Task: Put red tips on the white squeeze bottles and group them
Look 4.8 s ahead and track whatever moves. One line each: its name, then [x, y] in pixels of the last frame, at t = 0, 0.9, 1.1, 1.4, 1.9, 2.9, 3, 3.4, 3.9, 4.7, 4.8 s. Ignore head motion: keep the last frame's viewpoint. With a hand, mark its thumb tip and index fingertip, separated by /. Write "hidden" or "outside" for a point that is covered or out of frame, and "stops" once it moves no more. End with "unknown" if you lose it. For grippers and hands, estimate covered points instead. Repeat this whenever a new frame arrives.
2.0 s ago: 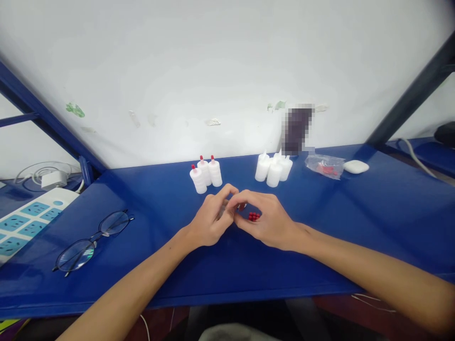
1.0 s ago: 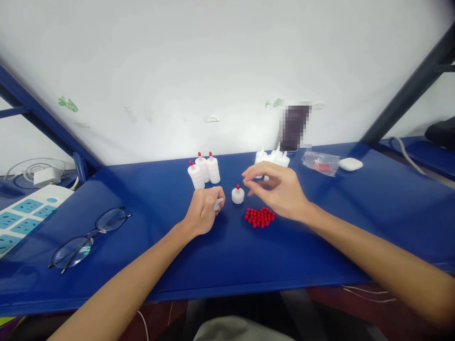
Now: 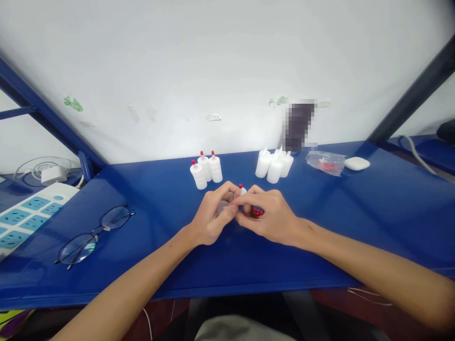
white nozzle cap: [223, 207] [244, 178] [239, 189] hidden hidden hidden hidden hidden hidden hidden hidden
white nozzle cap: hidden hidden hidden [214, 201] hidden hidden hidden hidden hidden [224, 196] [230, 185]
small red tip: hidden hidden hidden hidden hidden hidden hidden [245, 183] [241, 187] [234, 193] [242, 183]
left hand: [240, 206]/[238, 204] [214, 190]/[217, 187] [221, 191]/[220, 194] [229, 194]/[226, 206] [227, 192]/[221, 211] [226, 191]/[222, 210] [223, 190]/[222, 210] [229, 194]/[229, 211] [236, 202]/[235, 215] [230, 197]/[231, 175] [221, 188]/[223, 170]
right hand: [235, 211]/[233, 213] [250, 178]/[250, 176] [244, 185]/[241, 179] [251, 201]/[257, 203] [252, 205]/[261, 207] [255, 203]/[251, 204] [256, 203]/[251, 205] [250, 188]/[243, 186] [237, 209]/[229, 201] [238, 197]/[233, 195] [243, 189]/[239, 187]

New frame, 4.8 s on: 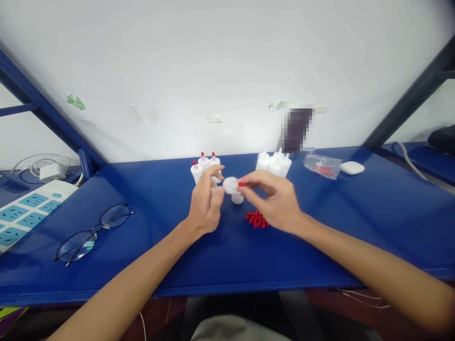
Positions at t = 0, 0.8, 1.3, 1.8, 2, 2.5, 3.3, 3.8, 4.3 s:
white squeeze bottle with red tip: [237, 197] [237, 197] [237, 197] [237, 197] [237, 197] [237, 197] [237, 185] [235, 184] [211, 175]
white nozzle cap: hidden [220, 188] [228, 200] [224, 199] [236, 203] [253, 169] [237, 176] hidden hidden
left hand: [221, 188]/[224, 171] [228, 189]/[230, 179] [243, 206]/[233, 198] [234, 192]/[227, 188] [233, 199]/[230, 187] [236, 192]/[231, 179] [241, 210]/[243, 202] [241, 210]/[239, 206] [228, 197]/[227, 188]
right hand: [243, 190]/[239, 187] [246, 182]/[244, 176] [241, 192]/[242, 188] [236, 209]/[227, 190] [240, 205]/[227, 192] [259, 171]/[248, 172] [243, 185]/[237, 182] [239, 190]/[231, 184] [259, 174]/[259, 174]

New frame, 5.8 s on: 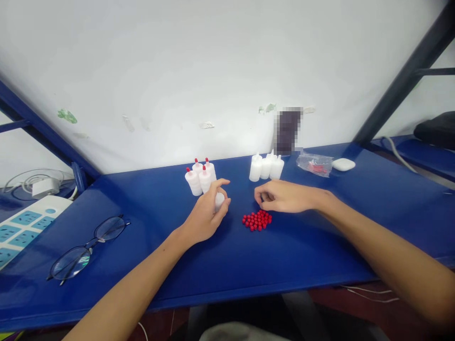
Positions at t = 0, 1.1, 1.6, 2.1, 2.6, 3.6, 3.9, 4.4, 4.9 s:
white squeeze bottle: [220, 201] [218, 201] [219, 201] [220, 201] [220, 200] [220, 205] [221, 205] [223, 207] [222, 211]
small red tip: hidden hidden hidden hidden hidden [256, 202] [252, 196] [235, 201] [232, 206]
left hand: [229, 201]/[229, 185] [232, 202]/[228, 197] [233, 204]/[229, 196] [234, 204]/[230, 196] [234, 204]/[230, 195] [227, 206]/[228, 211] [228, 205]/[228, 211] [229, 208]/[225, 214] [233, 211]/[226, 215]
right hand: [263, 208]/[264, 209] [269, 214]/[259, 209] [266, 203]/[256, 205] [276, 219]/[258, 211] [265, 215]/[253, 211] [257, 206]/[253, 206] [254, 198]/[251, 201] [236, 205]/[234, 203] [235, 210]/[230, 209]

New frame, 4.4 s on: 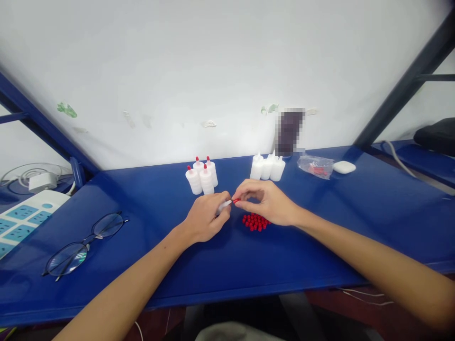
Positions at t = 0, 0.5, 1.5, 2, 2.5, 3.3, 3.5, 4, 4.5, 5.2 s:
white squeeze bottle: [223, 207] [222, 210] [223, 211] [225, 201] [235, 198] [229, 199] stops
white nozzle cap: hidden hidden hidden hidden hidden hidden hidden [220, 212] [219, 213] [229, 187]
small red tip: [235, 201] [232, 205] [234, 201] [236, 198] [243, 193] hidden hidden hidden hidden hidden
small red tip: hidden hidden hidden hidden hidden [231, 189] [231, 203] [230, 210] [234, 199] [238, 185]
left hand: [229, 207]/[225, 213] [233, 211]/[226, 215] [233, 209]/[232, 216] [223, 195]/[228, 207] [223, 203]/[228, 213] [223, 196]/[223, 215] [225, 200]/[223, 217] [231, 210]/[228, 218] [229, 210]/[231, 217] [208, 188]/[214, 194]
right hand: [237, 204]/[234, 202] [235, 209]/[230, 208] [236, 211]/[228, 212] [238, 202]/[235, 199] [244, 198]/[241, 195] [233, 194]/[229, 191] [233, 208]/[229, 205] [233, 215]/[227, 213] [232, 214]/[225, 212] [238, 191]/[235, 188]

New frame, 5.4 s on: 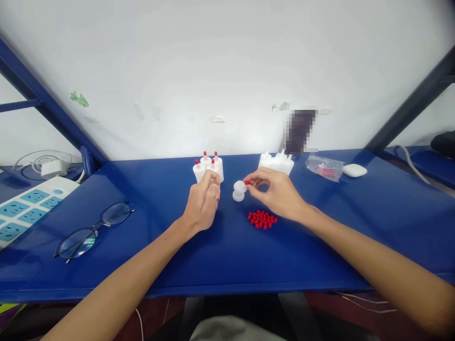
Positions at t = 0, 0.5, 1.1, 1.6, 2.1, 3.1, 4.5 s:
white nozzle cap: hidden hidden [226, 196] [224, 205] [225, 198] hidden hidden
left hand: [216, 183]/[219, 188] [231, 192]/[230, 203] [233, 198]/[234, 200] [237, 207]/[237, 203] [233, 198]/[232, 189] [235, 202]/[237, 198] [242, 219]/[246, 216]
right hand: [247, 186]/[244, 184] [243, 193]/[236, 187] [237, 203]/[233, 202] [237, 209]/[230, 209] [239, 201]/[235, 198] [234, 208]/[225, 200] [250, 184]/[252, 190]

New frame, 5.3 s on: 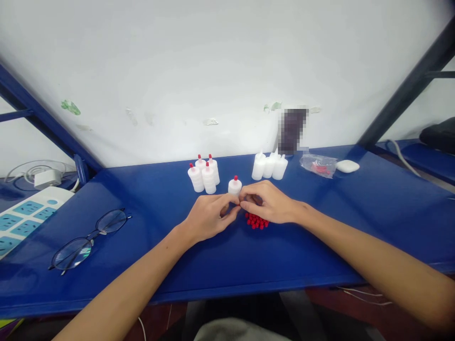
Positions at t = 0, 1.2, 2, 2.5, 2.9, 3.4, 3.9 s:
white squeeze bottle: [235, 188] [235, 188] [235, 188] [235, 188] [235, 188] [234, 186] [221, 176]
small red tip: hidden hidden [227, 204] [229, 210] [226, 196] [224, 180] [222, 165]
left hand: [237, 209]/[238, 207] [217, 199]/[218, 209] [220, 201]/[230, 198] [220, 207]/[229, 205] [222, 208]/[231, 202] [237, 207]/[240, 197] [230, 199]/[231, 185]
right hand: [242, 206]/[246, 209] [236, 218]/[238, 221] [232, 205]/[226, 204] [228, 214]/[229, 217] [224, 214]/[227, 224] [236, 171]/[253, 176] [248, 152]/[255, 157]

